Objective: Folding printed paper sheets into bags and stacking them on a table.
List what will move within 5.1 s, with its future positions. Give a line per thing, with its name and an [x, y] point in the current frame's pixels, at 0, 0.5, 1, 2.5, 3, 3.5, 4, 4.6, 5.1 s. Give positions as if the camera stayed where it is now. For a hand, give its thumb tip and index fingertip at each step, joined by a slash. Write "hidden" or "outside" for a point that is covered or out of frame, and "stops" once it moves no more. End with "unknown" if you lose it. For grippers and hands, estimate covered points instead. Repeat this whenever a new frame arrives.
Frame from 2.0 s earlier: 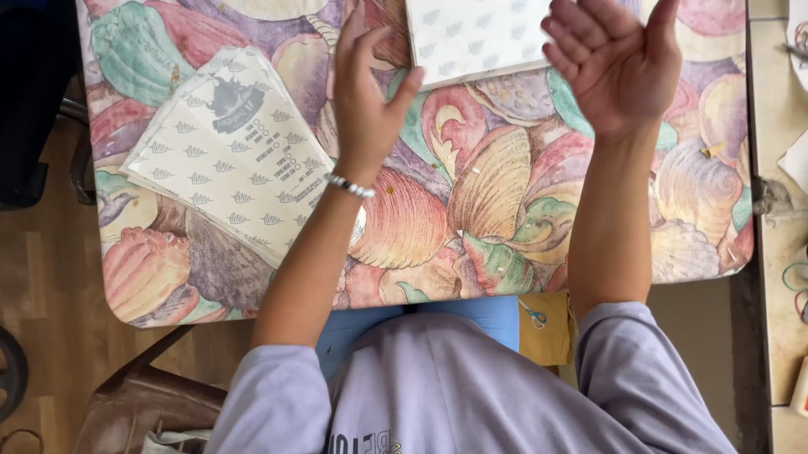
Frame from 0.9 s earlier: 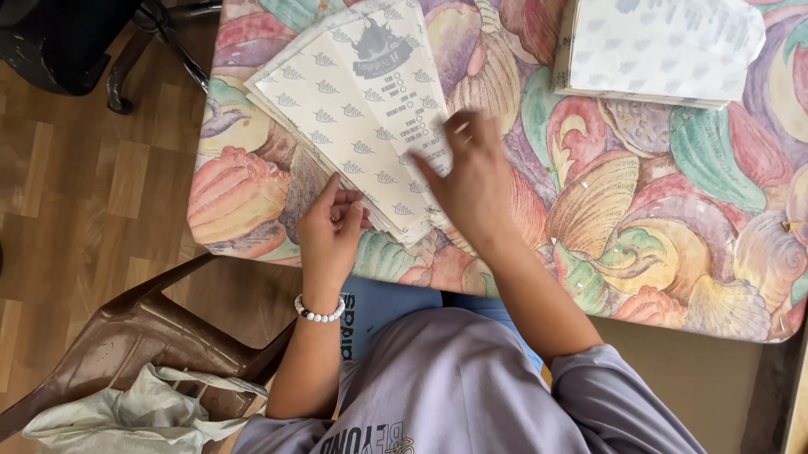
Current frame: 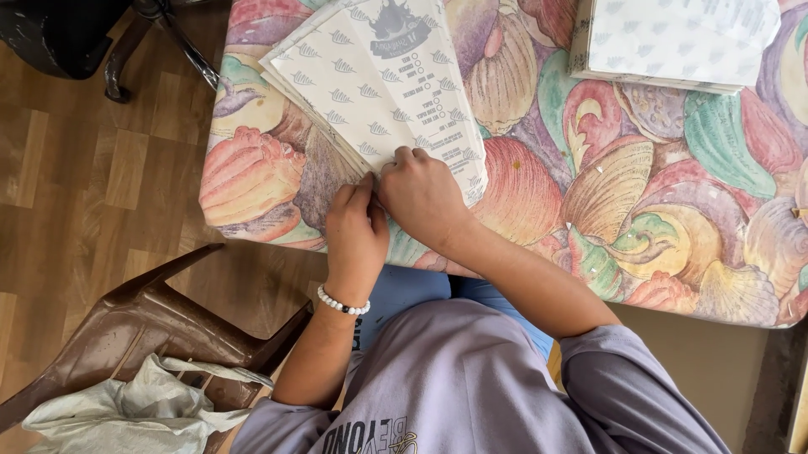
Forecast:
bundle of printed paper sheets: [385, 95] [400, 87] [527, 207] [679, 181] [650, 165] [632, 185] [632, 180] [626, 172] [643, 169]
left hand: [369, 203]/[371, 175] [374, 181]/[369, 171] [468, 177]/[468, 171] [644, 203]/[643, 183] [603, 180]/[604, 162] [628, 189]/[622, 139] [648, 185]/[629, 134] [639, 161]/[621, 142] [645, 167]/[625, 152]
right hand: [386, 183]/[404, 187] [423, 155]/[436, 163] [605, 271]/[608, 265] [730, 227]/[781, 177] [688, 199]/[719, 189] [692, 209]/[714, 198] [694, 204]/[718, 192] [671, 199]/[713, 185] [679, 194]/[734, 178]

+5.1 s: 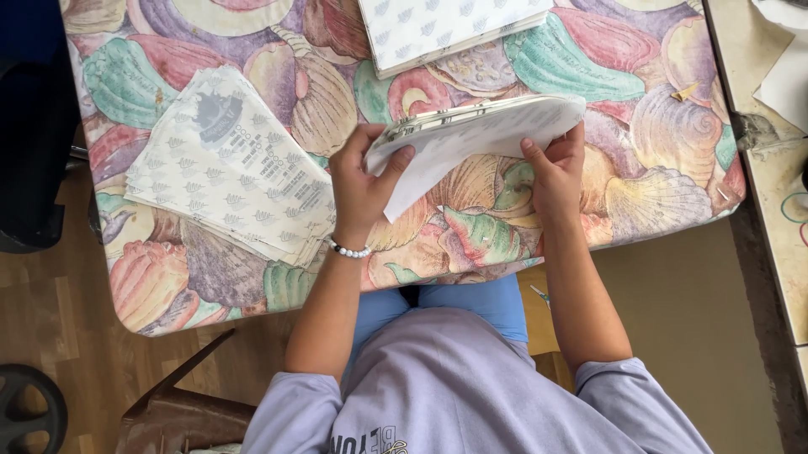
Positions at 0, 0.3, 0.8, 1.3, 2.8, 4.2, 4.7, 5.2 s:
bundle of printed paper sheets: [467, 134] [470, 132] [459, 134] [460, 140] [459, 128] outside [451, 7] [447, 16]
left hand: [412, 146]/[395, 139] [418, 144]/[400, 135] [421, 150]/[396, 144] [424, 150]/[402, 135] [415, 122]/[397, 120] outside outside [233, 120]/[191, 98]
right hand: [521, 139]/[560, 103] [528, 152]/[568, 105] [499, 144]/[496, 86] [495, 136]/[499, 83] [529, 121]/[558, 90] unknown

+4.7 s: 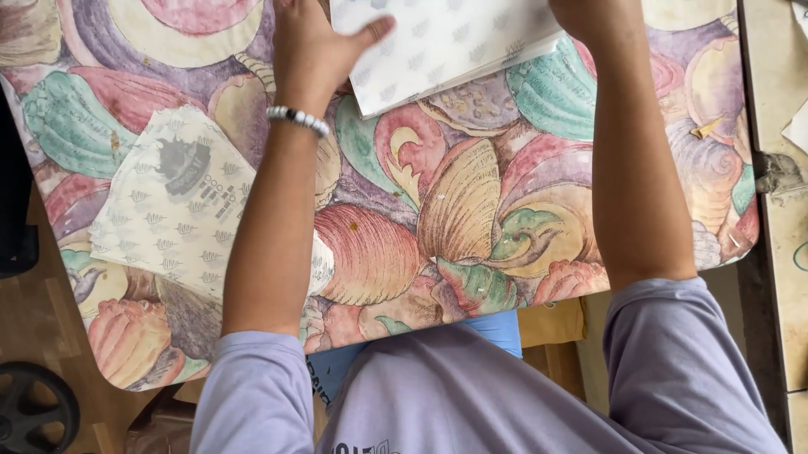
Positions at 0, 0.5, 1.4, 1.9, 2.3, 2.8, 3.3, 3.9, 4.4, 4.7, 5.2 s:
bundle of printed paper sheets: [448, 38] [413, 97] [461, 273] stops
bundle of printed paper sheets: [183, 202] [183, 202] [183, 202] [183, 202] [183, 202] [216, 231] [182, 263] [440, 169] [475, 223] [480, 194] [477, 184]
left hand: [397, 21]/outside [199, 201]/[147, 181] [180, 222]/[107, 187] [144, 268]/[101, 270] [192, 283]/[185, 288] [180, 263]/[158, 267] [164, 297]/[131, 282] [212, 287]/[274, 213] [411, 246]/[399, 228] [431, 239]/[389, 193] [415, 225]/[369, 174]

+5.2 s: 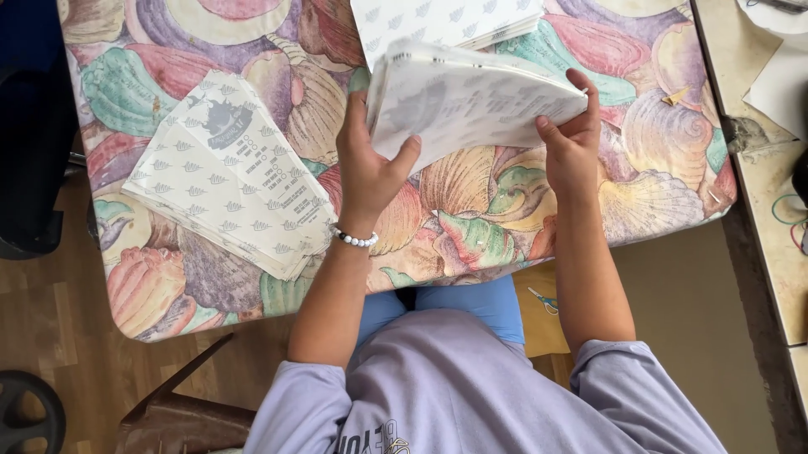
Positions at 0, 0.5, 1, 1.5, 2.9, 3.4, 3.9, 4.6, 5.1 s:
bundle of printed paper sheets: [467, 103] [471, 117] [478, 112] [457, 121] [463, 98] [471, 114] [453, 123] [437, 143] [433, 150]
single printed paper sheet: hidden hidden hidden hidden [456, 32] hidden hidden [460, 169] hidden
left hand: [413, 133]/[374, 81] [422, 139]/[401, 112] [432, 123]/[410, 112] [433, 125]/[414, 108] [425, 65]/[404, 66] [413, 69]/[393, 58] [408, 87]/[395, 72] [394, 139]/[362, 127] [382, 171]/[363, 145]
right hand: [538, 119]/[570, 75] [536, 121]/[567, 90] [544, 112]/[650, 76] [484, 104]/[484, 76] [491, 13]/[490, 26] unknown

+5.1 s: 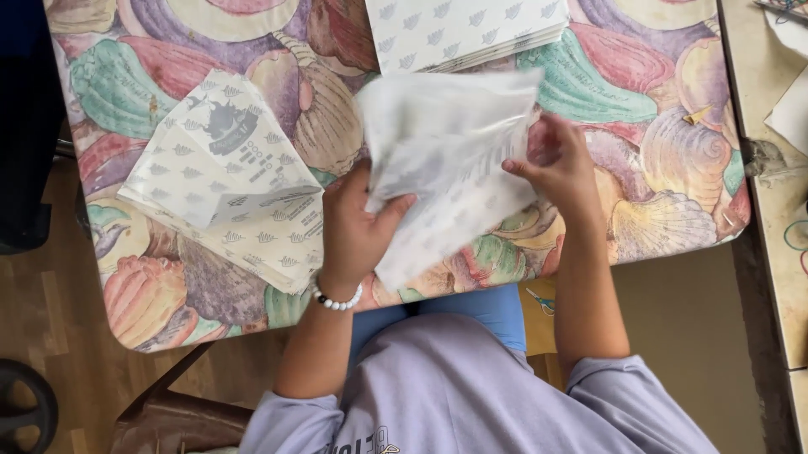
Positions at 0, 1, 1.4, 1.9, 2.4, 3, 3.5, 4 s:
bundle of printed paper sheets: [452, 161] [460, 145] [463, 125] [464, 131] [467, 117] [463, 33] [458, 16] [466, 36]
left hand: [405, 192]/[386, 164] [408, 164]/[388, 138] [402, 143]/[383, 138] [412, 168]/[391, 146] [398, 162]/[386, 148] [388, 9]/outside outside [260, 87]/[241, 85]
right hand: [501, 163]/[544, 118] [524, 131]/[543, 95] [526, 122]/[572, 82] [523, 119]/[533, 94] [528, 114]/[542, 88] [572, 12]/outside unknown

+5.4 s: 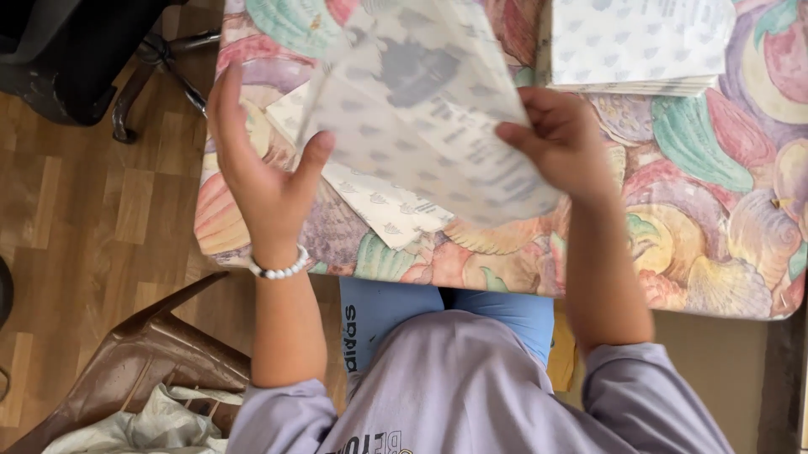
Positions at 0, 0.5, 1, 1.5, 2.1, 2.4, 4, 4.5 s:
bundle of printed paper sheets: [423, 113] [596, 199] [647, 182] [647, 195] [633, 194] [647, 174] [643, 44] [660, 42]
left hand: [334, 139]/[257, 74] [528, 165]/[517, 140] [570, 187]/[567, 160] [584, 213]/[576, 206] [597, 190]/[591, 173] [594, 175]/[578, 172] [582, 5]/outside [321, 47]/[319, 44]
right hand: [499, 129]/[495, 109] [670, 190]/[690, 148] [669, 200]/[712, 177] [648, 208]/[698, 185] [637, 207]/[671, 188] [665, 192]/[699, 179] unknown

